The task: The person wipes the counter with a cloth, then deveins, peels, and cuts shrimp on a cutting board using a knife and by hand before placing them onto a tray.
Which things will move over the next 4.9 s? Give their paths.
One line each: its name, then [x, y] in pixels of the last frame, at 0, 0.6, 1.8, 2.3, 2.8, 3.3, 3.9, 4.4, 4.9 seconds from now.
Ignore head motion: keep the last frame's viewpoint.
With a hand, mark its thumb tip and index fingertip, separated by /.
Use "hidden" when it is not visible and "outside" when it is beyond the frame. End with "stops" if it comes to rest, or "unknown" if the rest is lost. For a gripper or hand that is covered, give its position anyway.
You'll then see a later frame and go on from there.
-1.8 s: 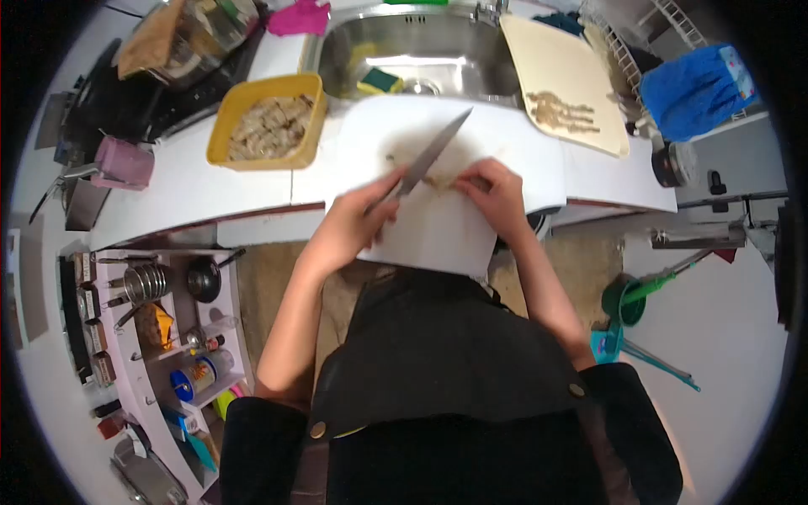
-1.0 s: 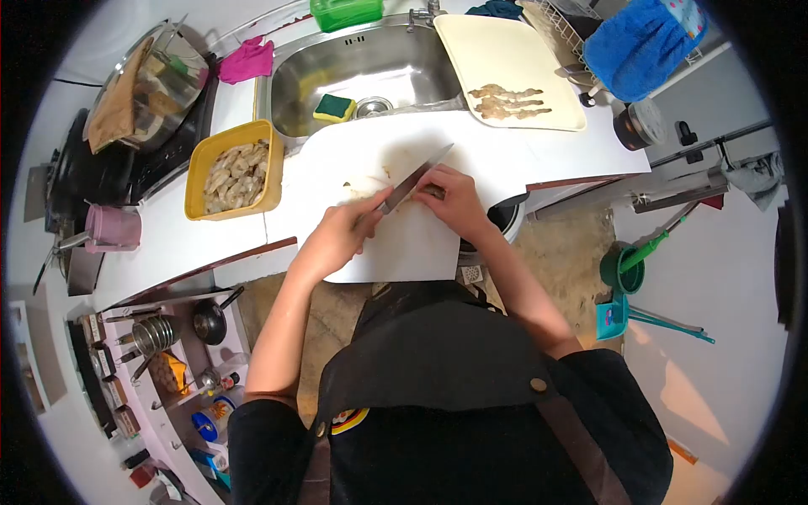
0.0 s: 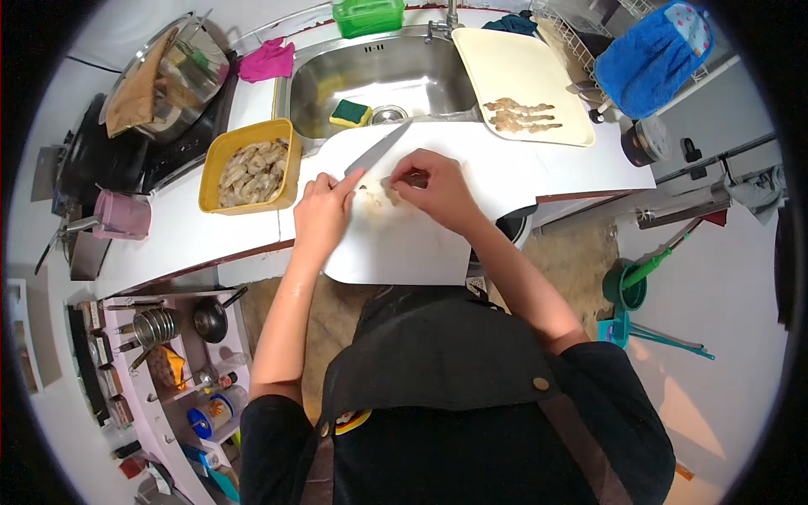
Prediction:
raw peeled shrimp: [393, 191] [433, 196] [431, 185] [432, 196] [430, 196] [418, 196] [413, 199] [407, 196] [398, 199]
left hand: [347, 199]/[358, 174] [425, 203]/[427, 198] [428, 197]/[431, 190] [425, 198]/[428, 192] [423, 200]/[428, 196] [410, 197]/[413, 192] [404, 202]/[407, 196] [388, 208]/[392, 197] [374, 207]/[376, 199]
right hand: [400, 186]/[397, 181] [443, 201]/[442, 195] [437, 202]/[442, 202] [439, 203]/[441, 196] [435, 203]/[437, 195] [426, 205]/[427, 196] [417, 206]/[419, 201] [399, 206]/[397, 200] [391, 205]/[391, 202]

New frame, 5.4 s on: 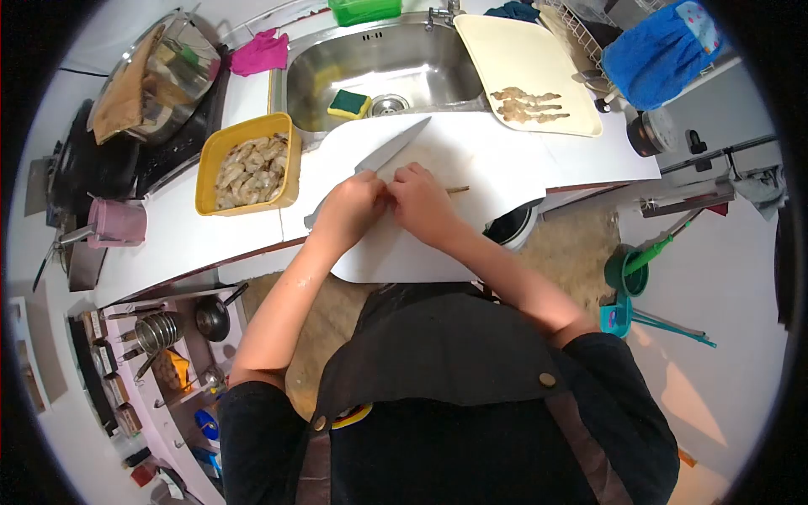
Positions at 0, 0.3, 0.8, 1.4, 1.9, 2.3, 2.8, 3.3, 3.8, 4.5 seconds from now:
raw peeled shrimp: [404, 194] [398, 197] [414, 197] [427, 191] [445, 195] [430, 199] [408, 200] [359, 202] [494, 111] [537, 71]
left hand: [380, 202]/[383, 191] [372, 204]/[374, 197] [400, 199]/[403, 195] [408, 197]/[411, 195] [426, 200]/[425, 199] [428, 190]/[426, 192] [433, 202]/[433, 203] [380, 160]/[391, 162] [433, 124]/[442, 125] [480, 72]/[475, 57]
right hand: [394, 200]/[391, 197] [383, 202]/[380, 202] [421, 201]/[420, 196] [429, 197]/[428, 191] [456, 201]/[454, 195] [456, 200]/[453, 191] [455, 202]/[453, 194] [398, 177]/[390, 170] [518, 111]/[513, 106] [560, 90]/[561, 72]

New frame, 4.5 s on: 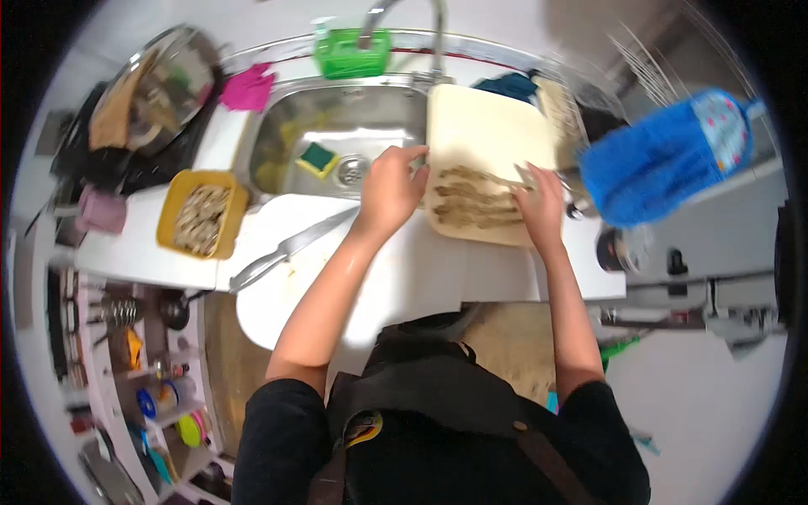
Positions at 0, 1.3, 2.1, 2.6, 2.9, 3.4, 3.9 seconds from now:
white cutting board: [347, 268] [330, 286] [277, 270] [294, 259] [302, 251] stops
yellow tub of shrimp: [202, 215] [188, 235] [168, 240] stops
cream plastic tray: [490, 162] [490, 162] [490, 162] [480, 199] [473, 239] [477, 244] [477, 244]
raw peeled shrimp: [477, 177] [392, 221] stops
raw peeled shrimp: [473, 193] [473, 193] [473, 193] [473, 193] [473, 193] [462, 282] [466, 289]
left hand: [415, 169]/[415, 151] [165, 291]/[165, 286] [158, 305]/[154, 295] [251, 337]/[255, 319] [254, 332]/[260, 313] [379, 325]/[382, 316] [435, 320]/[438, 308]
right hand: [519, 192]/[525, 172] [340, 358]/[355, 334] [384, 268]/[390, 268] [448, 290]/[451, 285] [425, 335]/[425, 328] [491, 312]/[488, 305] [484, 321]/[481, 314]

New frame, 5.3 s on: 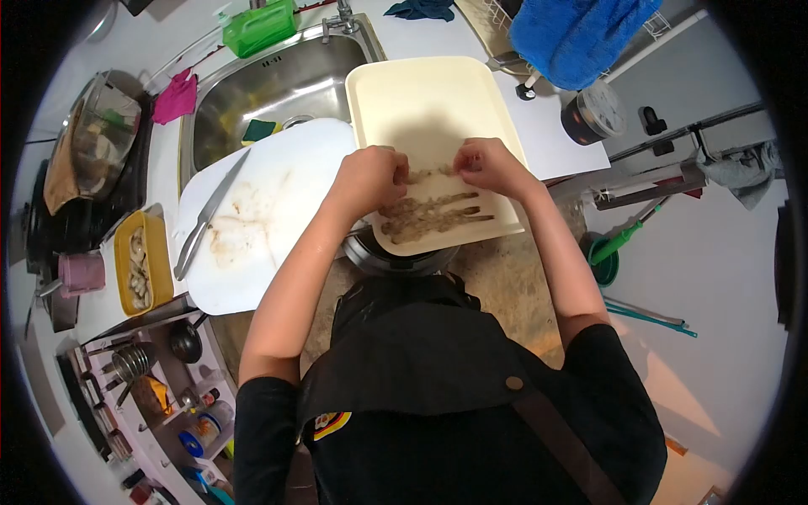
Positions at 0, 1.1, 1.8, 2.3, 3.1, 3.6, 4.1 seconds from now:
steel kitchen knife: [206, 216] [206, 216] [206, 216] [206, 216] [198, 229] [223, 269] [215, 283]
raw peeled shrimp: [432, 173] [413, 191] stops
handful of raw shrimp: hidden [147, 244] [112, 235] [291, 177] [277, 179] stops
raw peeled shrimp: hidden hidden hidden hidden [219, 214] [239, 262] [242, 259]
left hand: [396, 186]/[396, 180] [153, 269]/[143, 231] [117, 256]/[112, 242] [283, 197]/[289, 182] [191, 264]/[187, 239] [210, 306]/[209, 274] [201, 315]/[204, 285]
right hand: [464, 175]/[459, 168] [202, 270]/[191, 268] [185, 273]/[177, 270] [303, 179]/[301, 160] [232, 215]/[225, 203] [248, 264]/[236, 256] [252, 255]/[241, 252]

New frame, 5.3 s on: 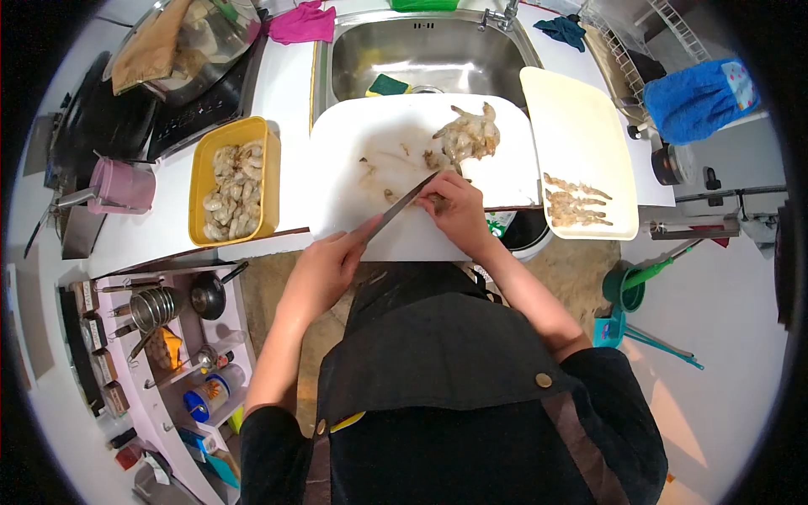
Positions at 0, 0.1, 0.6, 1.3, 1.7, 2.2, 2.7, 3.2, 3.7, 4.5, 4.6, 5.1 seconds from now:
steel kitchen knife: [385, 218] [386, 217] [360, 245] [357, 153] stops
raw peeled shrimp: [420, 202] [421, 201] [421, 198] [410, 199] [414, 202] [411, 204] [400, 198] [390, 201] [383, 201] stops
left hand: [355, 252]/[376, 217] [359, 248]/[380, 214] [332, 267]/[348, 232] [381, 191]/[391, 177] [405, 207]/[405, 202] [403, 204]/[403, 202] [388, 202]/[390, 192] [382, 204]/[386, 201] [368, 208]/[368, 201] [359, 204]/[362, 194] [358, 204]/[362, 194] [349, 205]/[351, 197]
right hand: [423, 202]/[424, 193] [423, 201]/[425, 193] [426, 196]/[430, 189] [430, 205]/[426, 197] [423, 211]/[423, 201] [414, 206]/[419, 202] [412, 203]/[414, 193] [399, 211]/[393, 204] [381, 203]/[381, 202] [373, 199]/[375, 199] [370, 199]/[373, 200] [366, 205]/[364, 203]

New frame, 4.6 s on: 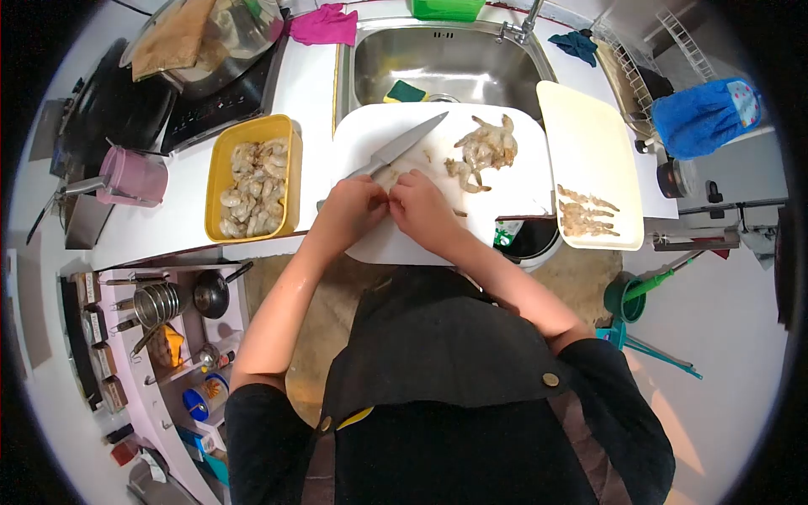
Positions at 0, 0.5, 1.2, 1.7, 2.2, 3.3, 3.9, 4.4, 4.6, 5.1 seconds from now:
raw peeled shrimp: [405, 206] [403, 204] [411, 203] [416, 204] [427, 201] [407, 204] [405, 203] [444, 160] [455, 188] [448, 185]
left hand: [382, 208]/[385, 198] [373, 208]/[375, 200] [402, 205]/[404, 202] [406, 202]/[408, 199] [420, 204]/[422, 200] [376, 207]/[376, 203] [367, 209]/[369, 203] [411, 159]/[428, 163] [399, 200]/[408, 180] [400, 209]/[401, 201]
right hand: [394, 203]/[396, 204] [390, 209]/[387, 206] [419, 212]/[419, 204] [427, 209]/[427, 202] [433, 205]/[434, 202] [386, 210]/[385, 205] [444, 209]/[443, 199] [464, 150]/[461, 140] [467, 185]/[464, 178] [461, 185]/[459, 178]

